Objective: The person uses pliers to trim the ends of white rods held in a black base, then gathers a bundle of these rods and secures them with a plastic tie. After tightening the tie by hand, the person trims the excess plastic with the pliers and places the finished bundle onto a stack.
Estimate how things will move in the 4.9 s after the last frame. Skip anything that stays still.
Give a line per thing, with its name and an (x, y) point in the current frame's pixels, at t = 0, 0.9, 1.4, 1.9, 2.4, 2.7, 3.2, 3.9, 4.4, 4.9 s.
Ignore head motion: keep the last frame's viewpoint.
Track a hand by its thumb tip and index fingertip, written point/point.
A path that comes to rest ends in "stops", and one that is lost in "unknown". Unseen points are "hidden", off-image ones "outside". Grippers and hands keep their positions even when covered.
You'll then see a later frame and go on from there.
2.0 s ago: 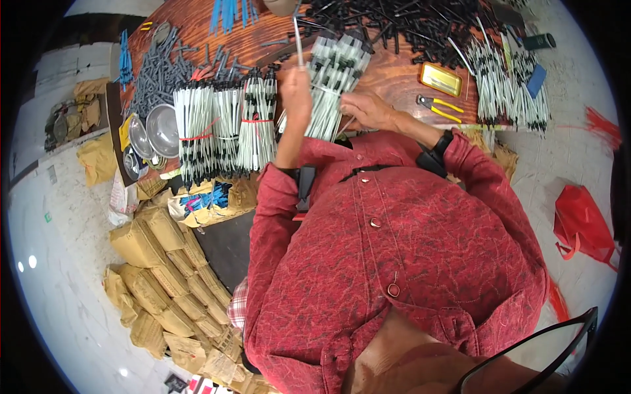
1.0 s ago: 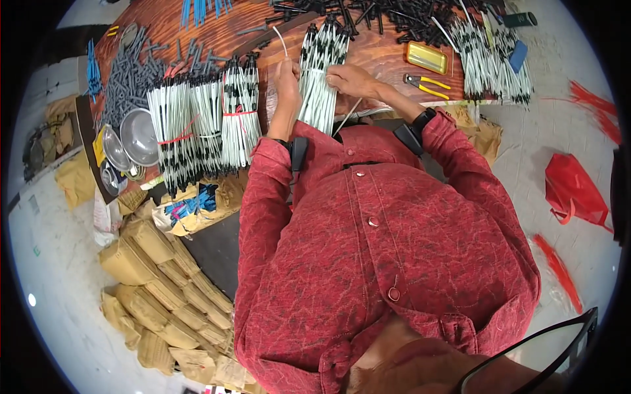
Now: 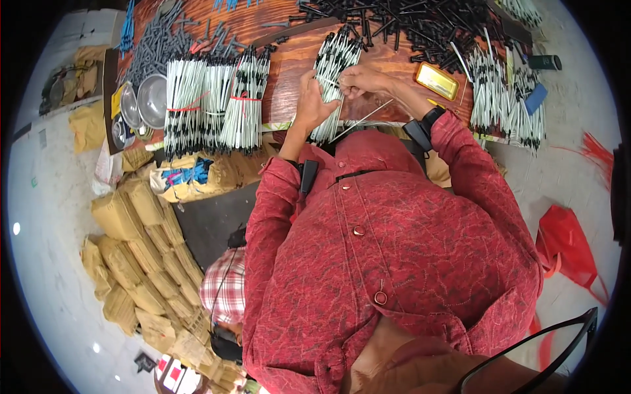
left hand: (340, 101)/(321, 91) (322, 96)/(307, 84) (324, 93)/(308, 85) (324, 96)/(307, 87) (317, 100)/(296, 83) (337, 92)/(317, 83) (343, 94)/(324, 78) (335, 100)/(322, 81) (339, 97)/(322, 76) (344, 98)/(316, 76)
right hand: (340, 79)/(346, 87) (358, 99)/(356, 99) (351, 92)/(345, 92) (342, 92)/(335, 92) (316, 85)/(323, 83) (348, 78)/(347, 81) (336, 79)/(329, 77) (322, 87)/(317, 83) (321, 80)/(316, 78) (329, 77)/(327, 85)

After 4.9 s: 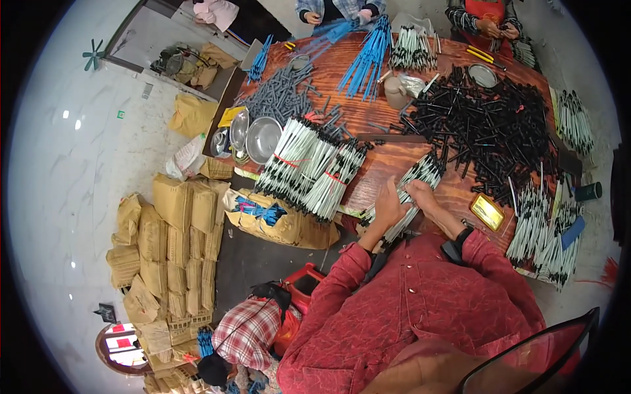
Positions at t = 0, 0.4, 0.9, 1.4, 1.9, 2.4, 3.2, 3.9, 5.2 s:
left hand: (412, 206)/(397, 181) (410, 207)/(390, 180) (405, 202)/(393, 178) (414, 201)/(401, 178) (418, 201)/(404, 175) (414, 200)/(399, 174) (424, 198)/(406, 172) (424, 200)/(406, 174) (420, 201)/(414, 191)
right hand: (406, 186)/(403, 191) (404, 184)/(403, 191) (399, 186)/(400, 195) (405, 176)/(407, 181) (415, 169)/(417, 173) (433, 207)/(433, 203) (420, 185)/(417, 180) (408, 175)/(414, 182) (412, 177)/(412, 184)

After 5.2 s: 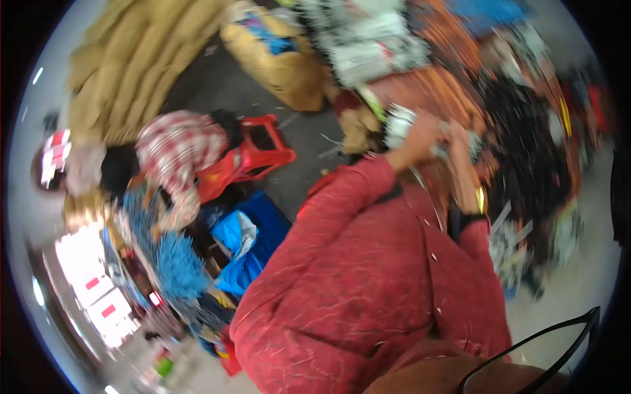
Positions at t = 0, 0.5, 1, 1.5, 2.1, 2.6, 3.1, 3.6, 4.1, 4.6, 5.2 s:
white plastic tie: hidden (439, 132) hidden hidden hidden (448, 116) (432, 127) (442, 118) (443, 130) stops
left hand: (440, 147)/(444, 136) (433, 150)/(440, 119) (433, 151)/(433, 126) (436, 147)/(440, 113) (430, 138)/(436, 113) (435, 142)/(441, 108) (435, 141)/(438, 112) (435, 137)/(439, 113) (434, 146)/(440, 113) (435, 147)/(440, 114) (426, 166)/(430, 146)
right hand: (454, 124)/(449, 130) (459, 115)/(451, 123) (450, 113)/(442, 125) (454, 108)/(449, 119) (449, 116)/(441, 126) (461, 104)/(457, 104) (434, 145)/(443, 132) (439, 128)/(442, 124) (451, 135)/(451, 134) (451, 133)/(444, 131) (449, 131)/(444, 135)

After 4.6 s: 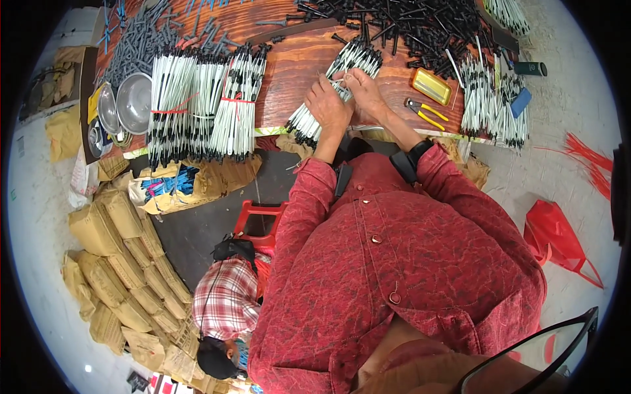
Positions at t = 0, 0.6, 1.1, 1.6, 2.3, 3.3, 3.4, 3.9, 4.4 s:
bundle of white rods with black tips: (335, 91) (346, 89) (351, 98) (351, 98) (368, 84) (355, 75) (355, 84) (350, 95) (347, 96)
white plastic tie: (339, 83) (336, 87) (333, 90) (333, 97) (329, 83) (327, 71) (337, 71) (345, 75) (345, 88)
left hand: (351, 97)/(321, 74) (364, 121)/(347, 102) (354, 124)/(340, 99) (349, 115)/(338, 84) (362, 97)/(354, 70) (350, 97)/(337, 83) (351, 101)/(341, 84) (353, 112)/(346, 82) (353, 112)/(344, 80)
right hand: (345, 76)/(340, 81) (341, 83)/(343, 88) (340, 84)/(343, 94) (340, 86)/(339, 93) (337, 74)/(338, 80) (333, 69)/(329, 73) (343, 71)/(339, 75) (352, 70)/(351, 77) (372, 88)/(368, 83)

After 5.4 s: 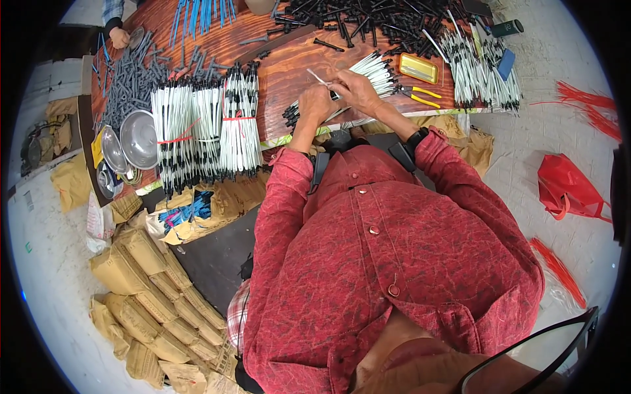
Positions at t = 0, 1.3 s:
right hand: (332, 87)/(333, 80) (326, 71)/(323, 79)

